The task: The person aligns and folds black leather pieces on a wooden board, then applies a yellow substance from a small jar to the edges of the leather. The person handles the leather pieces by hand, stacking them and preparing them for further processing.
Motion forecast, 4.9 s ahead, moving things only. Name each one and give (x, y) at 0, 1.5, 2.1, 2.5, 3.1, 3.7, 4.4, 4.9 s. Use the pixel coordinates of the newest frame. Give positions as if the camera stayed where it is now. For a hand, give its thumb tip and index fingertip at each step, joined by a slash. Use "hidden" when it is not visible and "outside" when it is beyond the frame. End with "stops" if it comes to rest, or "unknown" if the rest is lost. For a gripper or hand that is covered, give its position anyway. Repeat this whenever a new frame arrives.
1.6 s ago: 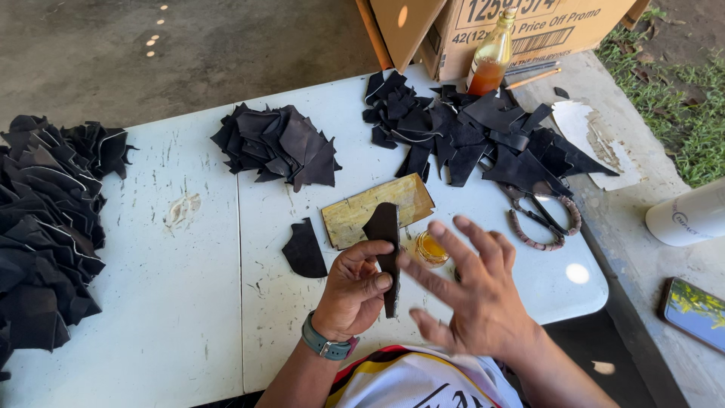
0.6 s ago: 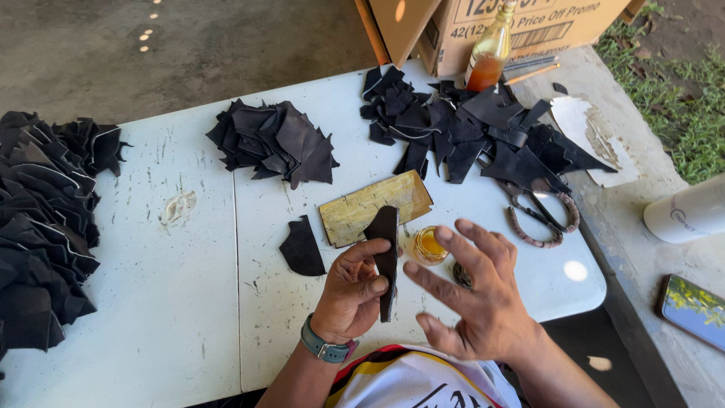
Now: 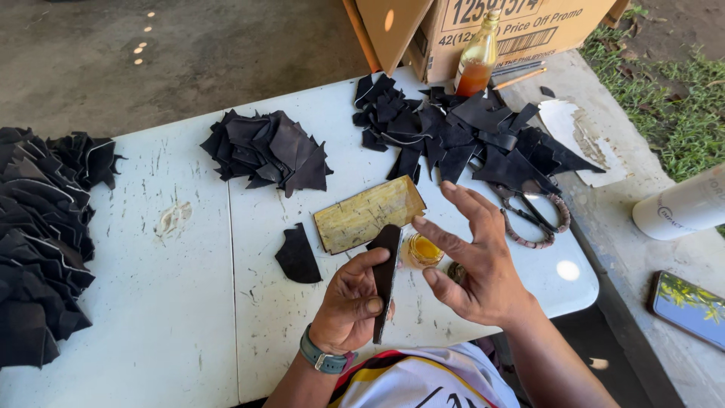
narrow black leather piece: (384, 272) (300, 256) stops
pointed triangular black leather piece: (509, 171) (509, 171) (509, 171) (509, 171) (497, 158) (358, 237) (347, 244) (358, 262)
left hand: (377, 307)/(386, 255) (279, 275)/(292, 261) (280, 271)/(293, 256) (296, 254)/(295, 241) (360, 246)/(359, 236) (371, 253)/(355, 222) (360, 253)/(351, 228) (365, 256)/(361, 243)
right hand: (426, 281)/(417, 230) (434, 315)/(432, 281) (473, 192)/(462, 146) (507, 171)/(506, 122) (509, 165)/(539, 124) (432, 269)/(423, 238) (435, 280)/(427, 248) (450, 299)/(442, 271)

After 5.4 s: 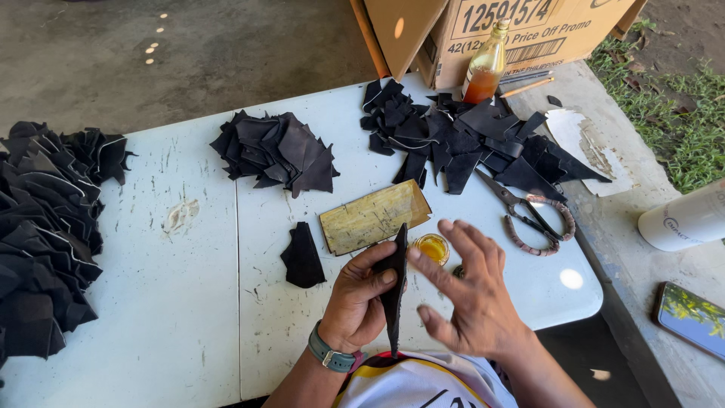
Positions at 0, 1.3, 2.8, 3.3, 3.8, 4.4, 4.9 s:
pointed triangular black leather piece: (394, 281) (377, 281) (388, 282) (387, 278) (376, 262) (372, 252) (370, 250)
left hand: (389, 276)/(390, 247) (375, 269)/(375, 250) (390, 273)/(394, 245) (393, 283)/(393, 240) (382, 280)/(376, 249) (385, 280)/(376, 249) (385, 274)/(376, 243)
right hand: (419, 310)/(413, 256) (443, 281)/(435, 248) (424, 332)/(405, 296) (422, 296)/(409, 258) (440, 264)/(437, 249) (447, 312)/(413, 251) (427, 335)/(398, 261)

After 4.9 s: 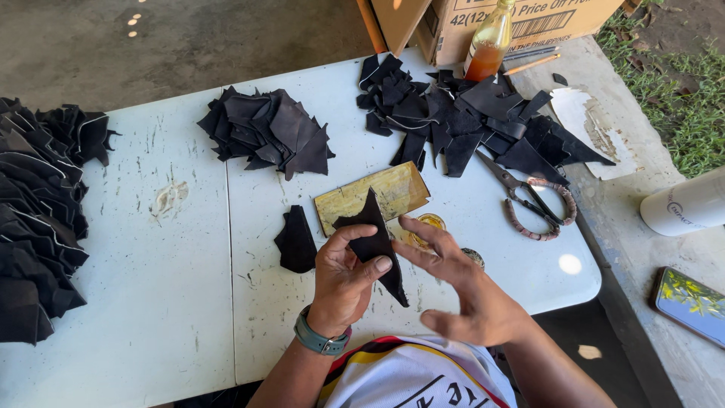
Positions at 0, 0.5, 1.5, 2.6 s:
pointed triangular black leather piece: (373, 239) (363, 231) (360, 227) (350, 232)
left hand: (385, 263)/(377, 231) (375, 251)/(366, 230) (375, 257)/(365, 231) (377, 250)/(372, 235)
right hand: (428, 326)/(399, 250) (423, 283)/(420, 257) (445, 279)/(440, 248) (425, 303)/(410, 255)

